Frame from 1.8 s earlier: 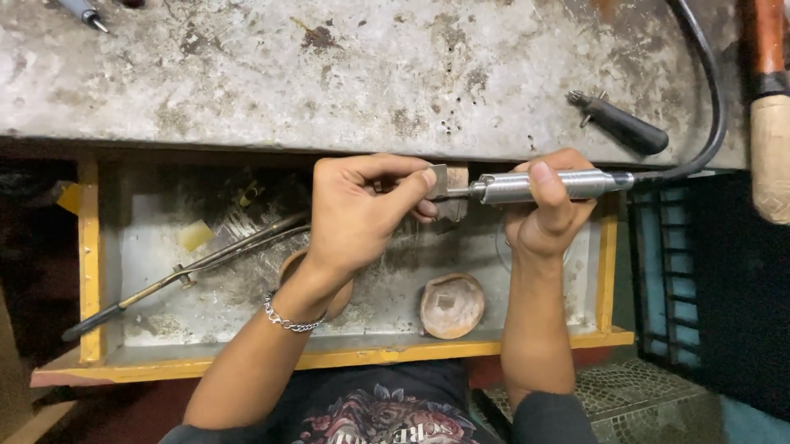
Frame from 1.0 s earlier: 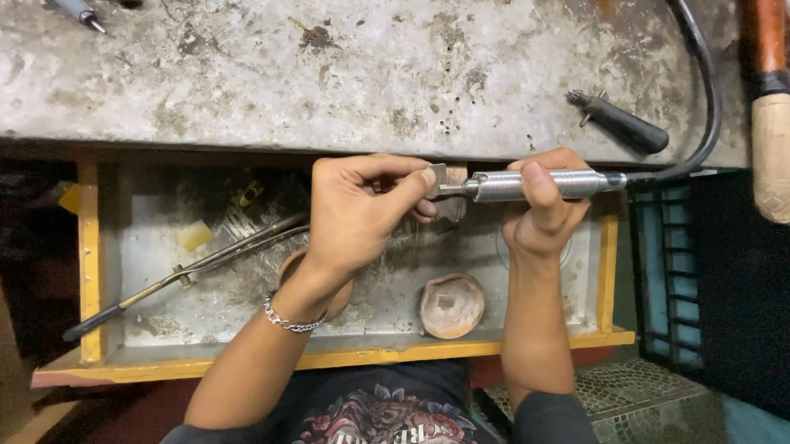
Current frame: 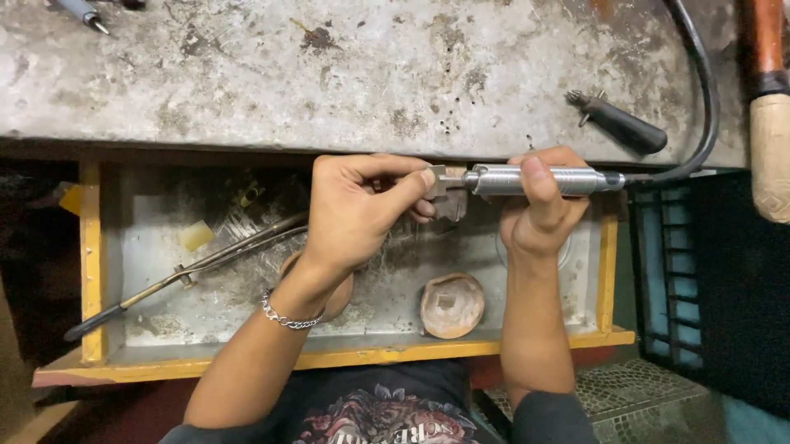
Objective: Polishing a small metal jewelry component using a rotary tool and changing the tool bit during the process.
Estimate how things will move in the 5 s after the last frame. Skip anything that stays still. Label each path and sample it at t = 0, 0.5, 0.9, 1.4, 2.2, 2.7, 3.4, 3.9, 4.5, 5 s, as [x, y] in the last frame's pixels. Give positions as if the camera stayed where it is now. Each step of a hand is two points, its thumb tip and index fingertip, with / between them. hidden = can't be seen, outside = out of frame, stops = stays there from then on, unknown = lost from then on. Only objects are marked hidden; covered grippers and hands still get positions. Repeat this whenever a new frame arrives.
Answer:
silver rotary tool handpiece: [539, 181] [539, 182] [539, 181] [540, 177] [539, 183] [540, 177] [596, 245] [546, 241] [532, 227] [497, 244]
small rectangular metal jewelry piece: [436, 180] [436, 181] [437, 180] [437, 180] [436, 180] [436, 181] [431, 208] [412, 260] [416, 269] [419, 258]
left hand: [427, 177]/[428, 164] [426, 176]/[429, 165] [427, 176]/[429, 165] [425, 175]/[429, 164] [426, 176]/[428, 163] [427, 176]/[429, 163] [428, 216]/[427, 184] [405, 267]/[392, 243] [413, 268]/[410, 249] [395, 265]/[422, 246]
right hand: [531, 160]/[529, 165] [530, 162]/[526, 167] [529, 161]/[526, 166] [531, 159]/[528, 165] [527, 162]/[528, 172] [524, 152]/[520, 173] [640, 260]/[583, 226] [577, 250]/[523, 219] [529, 226]/[513, 205] [439, 244]/[477, 221]

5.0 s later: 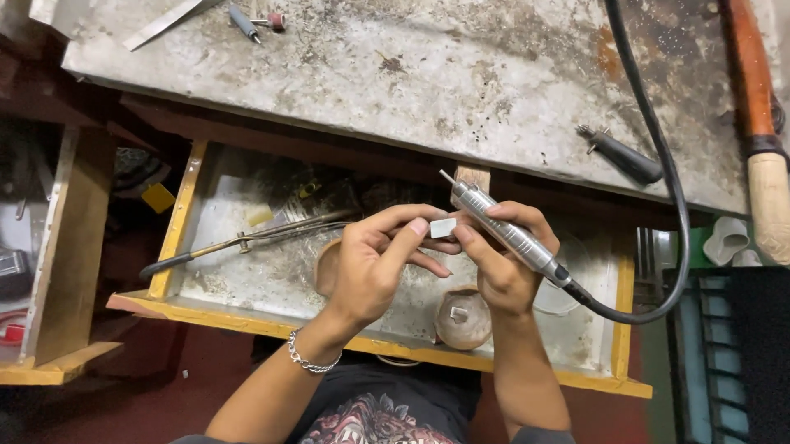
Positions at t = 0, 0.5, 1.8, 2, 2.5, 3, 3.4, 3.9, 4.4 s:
silver rotary tool handpiece: [509, 231] [502, 234] [531, 231] [532, 231] [542, 227] stops
small rectangular metal jewelry piece: [443, 228] [439, 220] [449, 214] [448, 205] [449, 190] [445, 189] [443, 203] [423, 208] [439, 205]
left hand: [424, 220]/[447, 214] [427, 212]/[447, 205] [418, 219]/[442, 197] [429, 234]/[438, 183] [419, 246]/[432, 177] [432, 242]/[411, 166] [442, 241]/[438, 195] [426, 227]/[425, 202] [442, 213]/[440, 174]
right hand: [461, 227]/[494, 209] [450, 221]/[482, 216] [497, 209]/[516, 211] [501, 208]/[518, 210] [525, 216]/[530, 206] [524, 214]/[529, 202] [526, 211]/[533, 205] [523, 207]/[527, 201] [525, 205]/[527, 201]

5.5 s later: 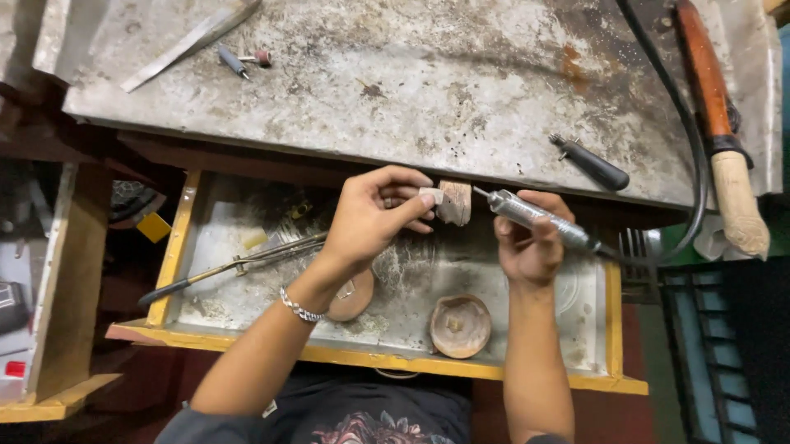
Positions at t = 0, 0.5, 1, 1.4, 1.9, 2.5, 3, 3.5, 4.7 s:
silver rotary tool handpiece: [541, 220] [553, 199] [552, 200] [547, 203] stops
small rectangular metal jewelry piece: [431, 196] [453, 191] stops
left hand: [430, 199]/[428, 181] [456, 191]/[458, 180] stops
right hand: [544, 217]/[526, 194] [551, 174]/[543, 187] [546, 176]/[544, 194] [542, 180]/[539, 198] [539, 179]/[537, 195] stops

